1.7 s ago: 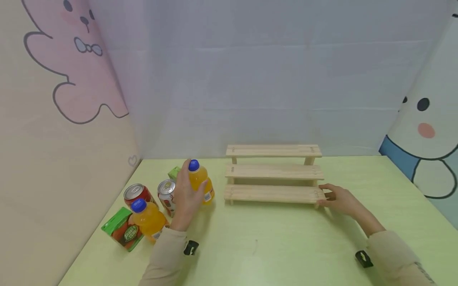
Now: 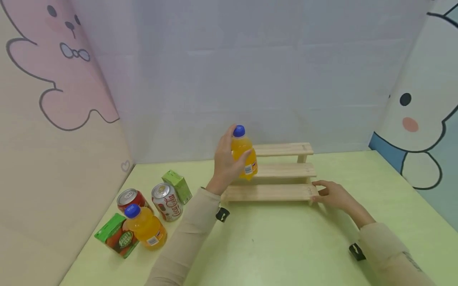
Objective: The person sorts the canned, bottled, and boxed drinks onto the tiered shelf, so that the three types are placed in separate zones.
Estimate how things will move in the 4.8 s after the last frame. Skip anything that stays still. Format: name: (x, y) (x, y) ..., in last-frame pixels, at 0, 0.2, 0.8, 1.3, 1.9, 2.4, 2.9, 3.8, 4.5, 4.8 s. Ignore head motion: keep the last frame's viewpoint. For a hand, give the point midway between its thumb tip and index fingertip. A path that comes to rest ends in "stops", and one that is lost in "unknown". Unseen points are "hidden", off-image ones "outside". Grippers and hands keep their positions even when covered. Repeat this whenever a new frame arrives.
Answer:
orange juice bottle with blue cap: (244, 152) (250, 148) (265, 139) (275, 136) (280, 132) stops
left hand: (243, 137) (250, 133) (266, 123) (275, 122) (281, 118) (286, 113) (284, 114) (269, 128) (263, 144) (257, 151)

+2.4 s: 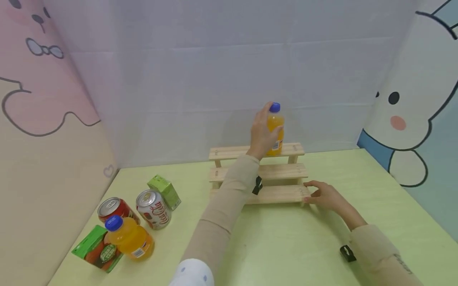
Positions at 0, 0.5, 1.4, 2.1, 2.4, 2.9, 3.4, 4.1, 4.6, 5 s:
left hand: (277, 113) (275, 115) (260, 129) (254, 147) (248, 155) (237, 171) (226, 184) (206, 197) (189, 202) (173, 207)

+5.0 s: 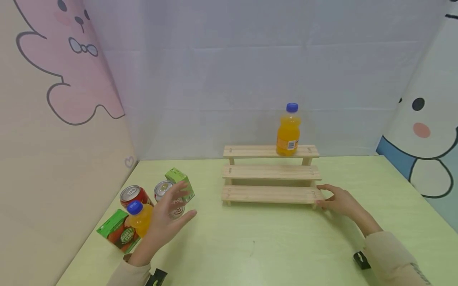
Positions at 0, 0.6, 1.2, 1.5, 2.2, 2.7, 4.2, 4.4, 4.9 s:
orange juice bottle with blue cap: (143, 219) (143, 219) (143, 219) (143, 219) (148, 223) (147, 223) (159, 204) (166, 199) (179, 189)
left hand: (190, 197) (169, 208) (146, 214) (134, 215) (143, 215) (144, 216) (158, 200) (163, 194) (178, 183)
right hand: (316, 195) (315, 195) (315, 195) (315, 195) (315, 195) (317, 181) (312, 183) stops

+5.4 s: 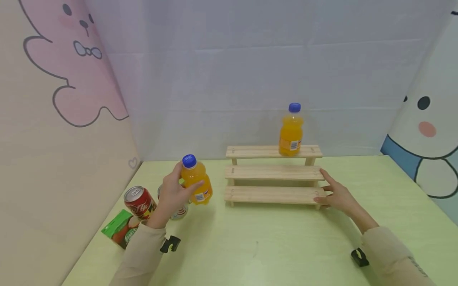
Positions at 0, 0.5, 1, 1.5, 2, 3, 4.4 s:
orange juice bottle with blue cap: (196, 180) (210, 173) (221, 166) (231, 161) (241, 155) (251, 139) (256, 131)
left hand: (196, 172) (211, 164) (222, 157) (233, 152) (243, 146) (252, 130) (253, 121)

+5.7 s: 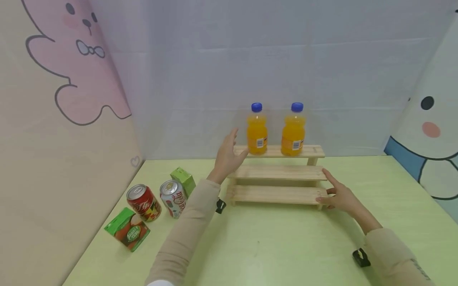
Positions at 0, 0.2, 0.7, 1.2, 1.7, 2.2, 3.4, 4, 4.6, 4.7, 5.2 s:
left hand: (241, 138) (239, 142) (237, 153) (232, 162) (223, 169) (209, 176) (170, 189) (168, 189) (172, 191) stops

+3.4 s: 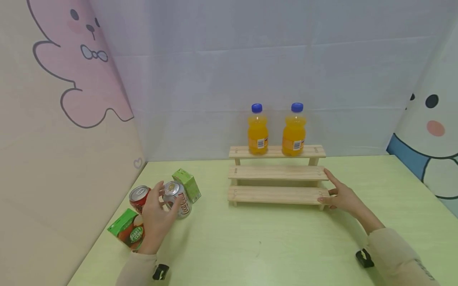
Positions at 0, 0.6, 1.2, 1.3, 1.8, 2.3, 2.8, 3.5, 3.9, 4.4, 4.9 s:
silver Coca-Cola can: (177, 199) (177, 199) (176, 199) (176, 199) (176, 199) (175, 197) (177, 195) (187, 191) (194, 190) (205, 189) (215, 190)
left hand: (172, 189) (169, 190) (174, 192) (174, 192) (174, 192) (173, 191) (176, 188) (186, 184) (195, 184) (207, 184) (216, 185)

